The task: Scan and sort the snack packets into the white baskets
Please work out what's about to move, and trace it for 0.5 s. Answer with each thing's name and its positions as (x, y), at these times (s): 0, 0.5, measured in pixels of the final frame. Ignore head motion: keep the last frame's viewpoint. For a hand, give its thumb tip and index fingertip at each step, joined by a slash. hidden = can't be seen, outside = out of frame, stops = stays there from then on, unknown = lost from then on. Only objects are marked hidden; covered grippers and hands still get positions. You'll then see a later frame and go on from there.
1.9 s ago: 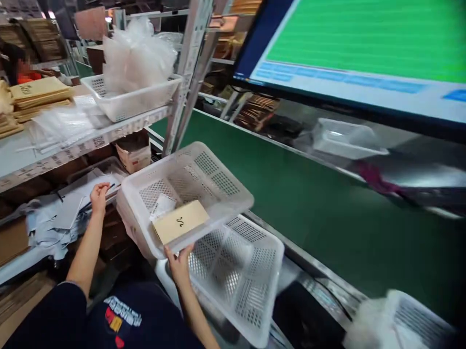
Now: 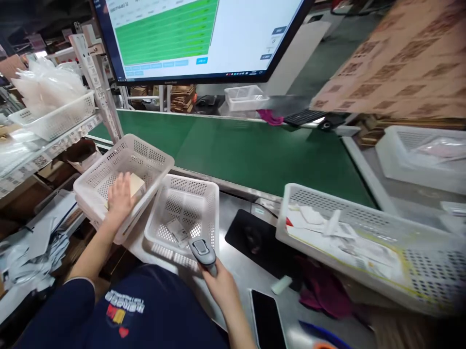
cream box with black logo: (130, 190) (154, 175)
grey handheld barcode scanner: (204, 255) (226, 222)
left hand: (136, 195)/(132, 177) (140, 195)/(152, 199)
right hand: (201, 263)/(203, 257) (214, 234)/(215, 228)

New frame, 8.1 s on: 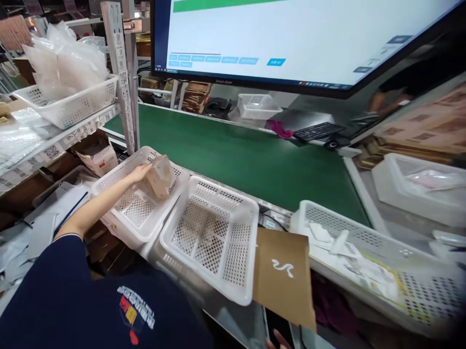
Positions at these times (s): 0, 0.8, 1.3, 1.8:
brown wrapped box: (160, 177) (170, 184) (170, 184) (171, 179)
small clear packet with white label: hidden (152, 176) (206, 220) (201, 249)
left hand: (152, 165)/(152, 169) (147, 165)/(148, 168) (203, 205)/(209, 209) (176, 176)/(169, 159)

